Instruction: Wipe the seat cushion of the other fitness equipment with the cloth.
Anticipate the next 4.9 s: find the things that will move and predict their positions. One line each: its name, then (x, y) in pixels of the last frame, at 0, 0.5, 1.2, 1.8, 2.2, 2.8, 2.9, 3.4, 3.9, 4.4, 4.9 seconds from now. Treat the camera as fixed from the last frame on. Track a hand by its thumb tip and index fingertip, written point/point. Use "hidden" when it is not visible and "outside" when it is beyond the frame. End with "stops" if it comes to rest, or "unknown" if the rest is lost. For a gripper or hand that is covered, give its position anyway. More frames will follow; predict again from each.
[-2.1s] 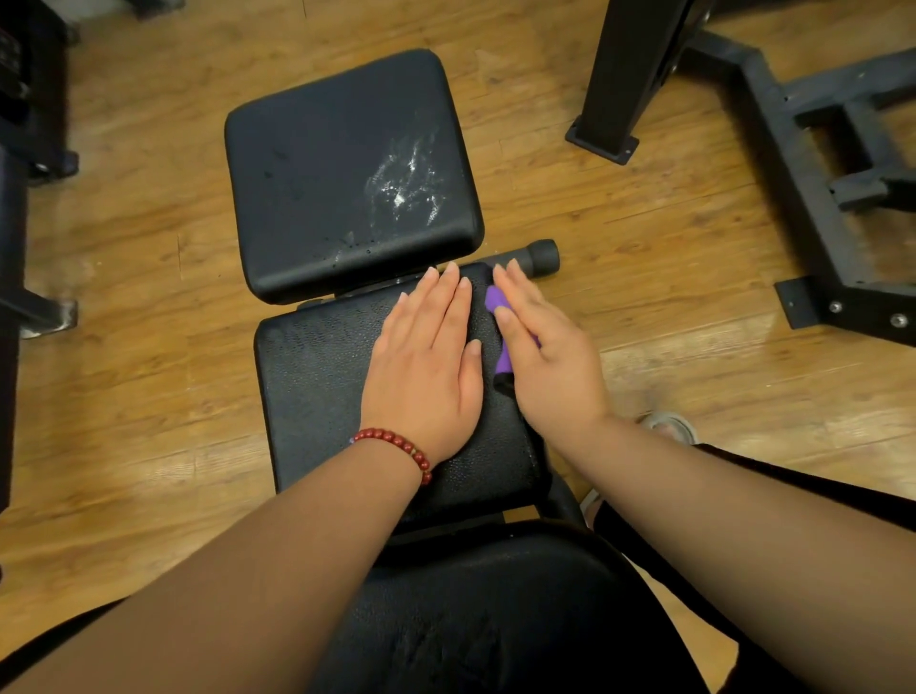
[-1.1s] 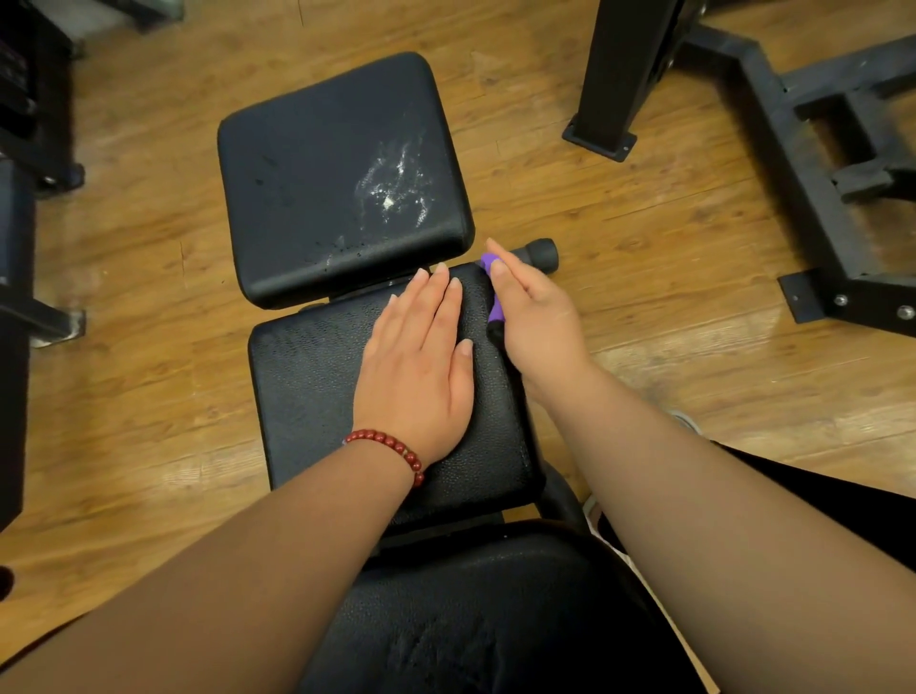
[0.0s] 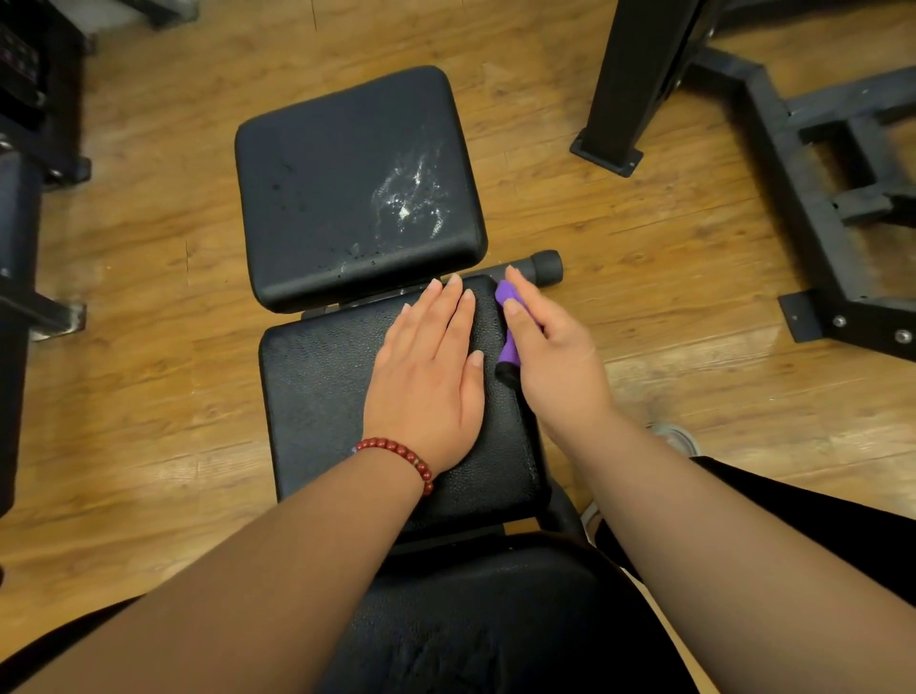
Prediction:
purple and gray cleaning cloth: (510, 335) (485, 283) (428, 204) (422, 227) (420, 225) (413, 216) (404, 194) (419, 207) (429, 227) (417, 187) (416, 152)
left hand: (472, 344)/(461, 291) (460, 340)/(449, 285) (374, 244)/(350, 204) (360, 220)/(329, 156) (345, 206)/(326, 149) (346, 203)/(322, 142) (345, 203)/(320, 141) (345, 206)/(321, 145) (335, 181)/(305, 126) stops
right hand: (508, 303)/(505, 269) (467, 267)/(465, 223) (406, 188)/(409, 189) (415, 248)/(405, 225) (422, 256)/(385, 183) (427, 258)/(395, 189) (417, 202)/(391, 136) (414, 240)/(409, 171) (434, 290)/(421, 227) (416, 221)/(407, 160) (408, 181)/(406, 102)

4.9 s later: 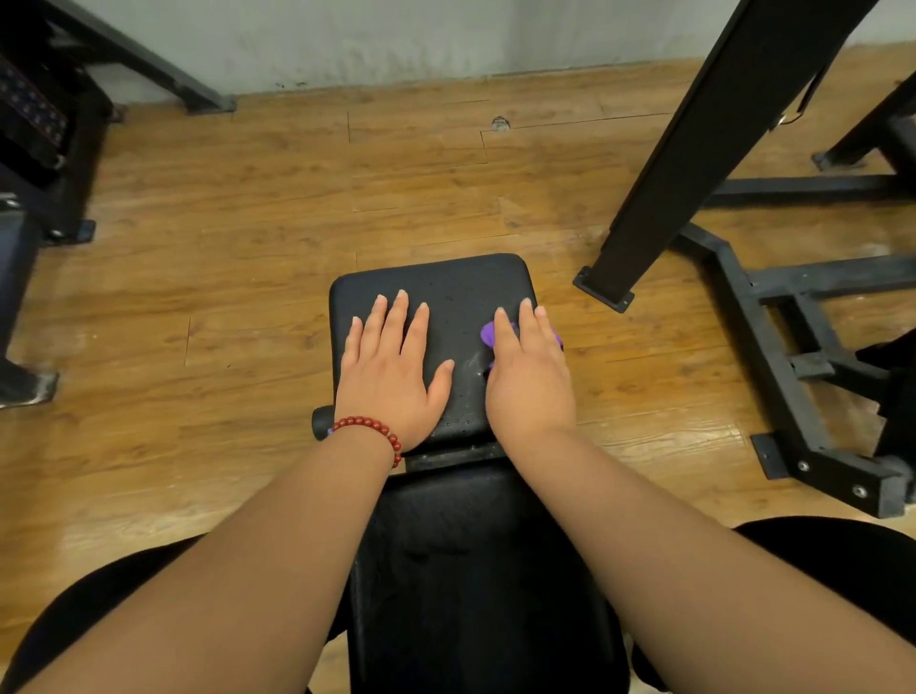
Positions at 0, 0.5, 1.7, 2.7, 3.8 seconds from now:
purple and gray cleaning cloth: (510, 335) (495, 303) (491, 287) (464, 273) (479, 372)
left hand: (446, 354)/(418, 297) (446, 354)/(418, 300) (442, 355)/(416, 309) (440, 355)/(416, 309) (418, 392)/(401, 340)
right hand: (500, 358)/(506, 294) (489, 320)/(496, 266) (496, 304)/(474, 285) (468, 278)/(446, 254) (494, 395)/(452, 384)

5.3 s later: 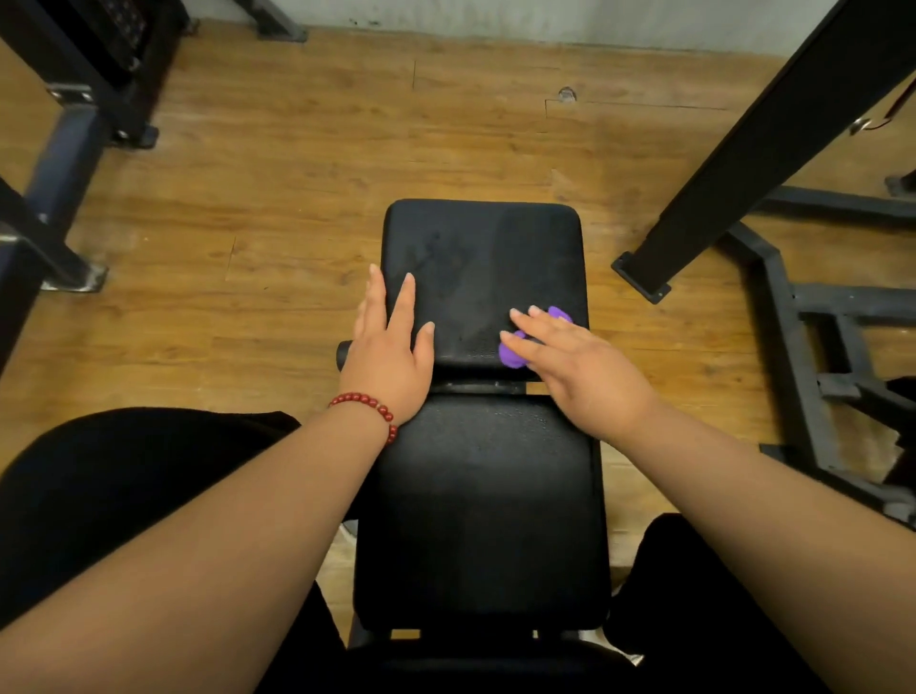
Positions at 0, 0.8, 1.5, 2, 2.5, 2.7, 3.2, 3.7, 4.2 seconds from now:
purple and gray cleaning cloth: (530, 338) (471, 337) (463, 319) (469, 306) (505, 269) (493, 265) (473, 268) (471, 254) (508, 213)
left hand: (427, 321)/(404, 270) (415, 318)/(400, 272) (406, 294)/(375, 246) (404, 290)/(375, 247) (404, 289)/(378, 247) (403, 278)/(376, 242) (398, 269)/(374, 238) stops
right hand: (540, 368)/(507, 333) (473, 357)/(448, 311) (461, 341)/(439, 286) (475, 325)/(449, 279) (508, 285)/(488, 245) (491, 281)/(473, 237) (474, 286)/(448, 243) (478, 271)/(452, 239) (509, 232)/(493, 204)

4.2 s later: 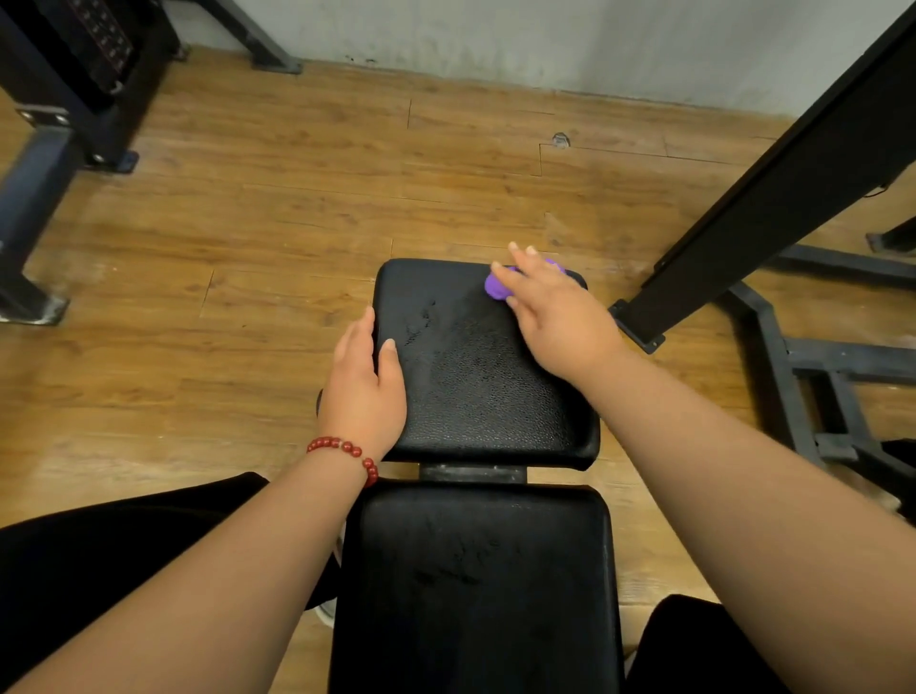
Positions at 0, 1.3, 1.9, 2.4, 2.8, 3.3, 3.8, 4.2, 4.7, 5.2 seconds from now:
purple and gray cleaning cloth: (512, 279) (461, 263) (425, 264) (410, 320) (406, 340) (411, 412) (466, 412) (542, 403) (594, 437) (593, 396)
left hand: (385, 339)/(365, 304) (374, 334)/(368, 309) (374, 339)/(369, 310) (369, 357)/(371, 321) (369, 364)/(372, 327) (372, 366)/(373, 329) (400, 367)/(374, 314) (465, 382)/(449, 320) (562, 353)/(530, 296) (594, 359)/(561, 301)
right hand: (513, 300)/(496, 268) (457, 277)/(443, 241) (419, 280)/(400, 241) (418, 346)/(391, 312) (412, 367)/(377, 332) (432, 438)/(386, 415) (477, 451)/(440, 409) (536, 428)/(521, 372) (607, 412)/(607, 377) (600, 387)/(603, 354)

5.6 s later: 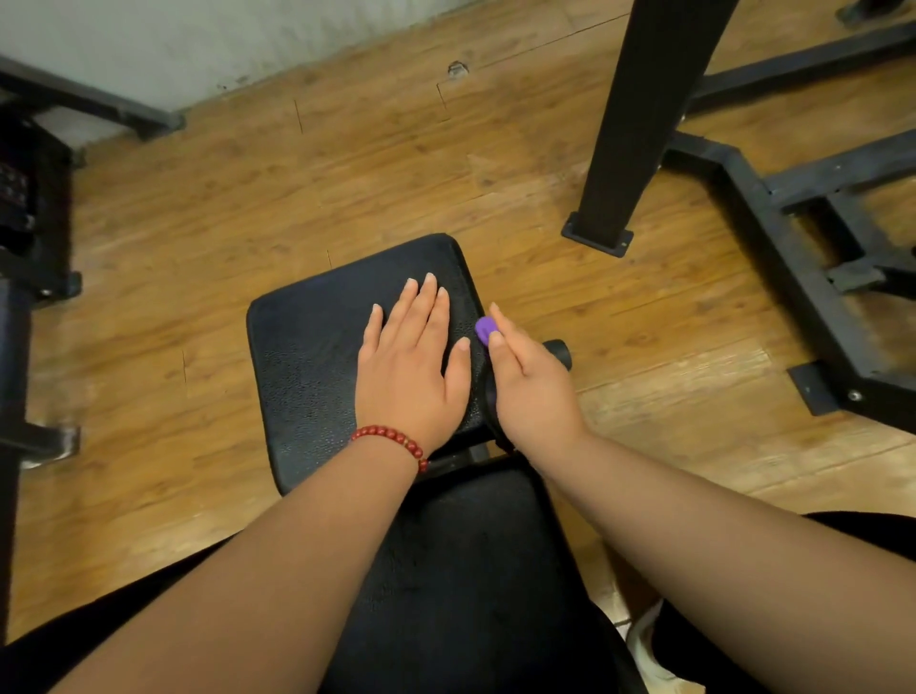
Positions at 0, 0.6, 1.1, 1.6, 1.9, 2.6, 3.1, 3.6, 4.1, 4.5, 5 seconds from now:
purple and gray cleaning cloth: (491, 358) (502, 376) (511, 397) (501, 363) (484, 309) (472, 270) (474, 275) (449, 245) (414, 244) (416, 244) (409, 253)
left hand: (461, 334)/(438, 284) (460, 335)/(439, 285) (461, 335)/(440, 284) (461, 330)/(427, 273) (460, 329)/(429, 275) (460, 326)/(427, 271) (459, 328)/(426, 274) (443, 320)/(422, 282) (368, 301)/(334, 260) (365, 301)/(332, 263) (355, 300)/(319, 269)
right hand: (494, 335)/(492, 302) (504, 346)/(493, 319) (508, 356)/(488, 347) (501, 342)/(493, 307) (486, 313)/(483, 275) (471, 259)/(459, 240) (471, 250)/(448, 247) (431, 213)/(407, 217) (369, 238)/(372, 257) (372, 243)/(373, 261) (362, 250)/(357, 261)

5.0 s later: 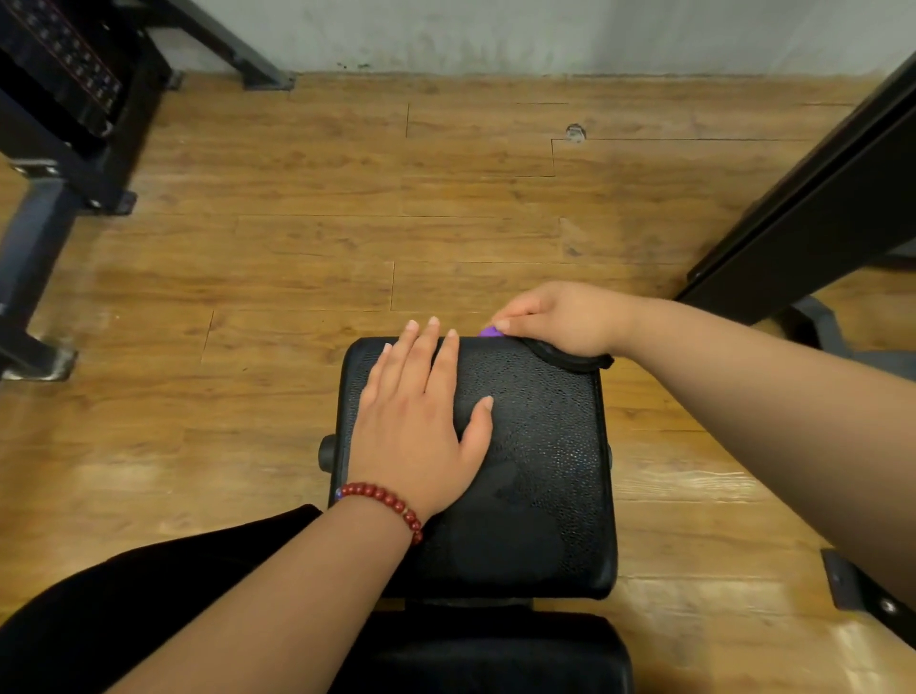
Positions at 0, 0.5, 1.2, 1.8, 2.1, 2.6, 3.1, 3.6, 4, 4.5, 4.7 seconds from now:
purple and gray cleaning cloth: (541, 348) (527, 353) (473, 346) (472, 345) (448, 347) (421, 346) (413, 340) (441, 337) (408, 347) (373, 362) (340, 368)
left hand: (484, 392)/(446, 335) (471, 388)/(436, 336) (420, 393)/(376, 326) (403, 382)/(335, 321) (406, 382)/(342, 323) (389, 381)/(325, 331) (386, 373)/(328, 336) (385, 372)/(328, 336) (380, 372)/(316, 334) (303, 322)/(321, 291) (316, 317)/(312, 280)
right hand: (495, 328)/(479, 333) (486, 335)/(463, 330) (426, 329)/(411, 334) (423, 332)/(408, 333) (399, 333)/(387, 334) (372, 338)/(357, 331) (366, 331)/(354, 339) (391, 334)/(384, 345) (356, 332)/(343, 335) (346, 314)/(333, 292) (323, 318)/(320, 302)

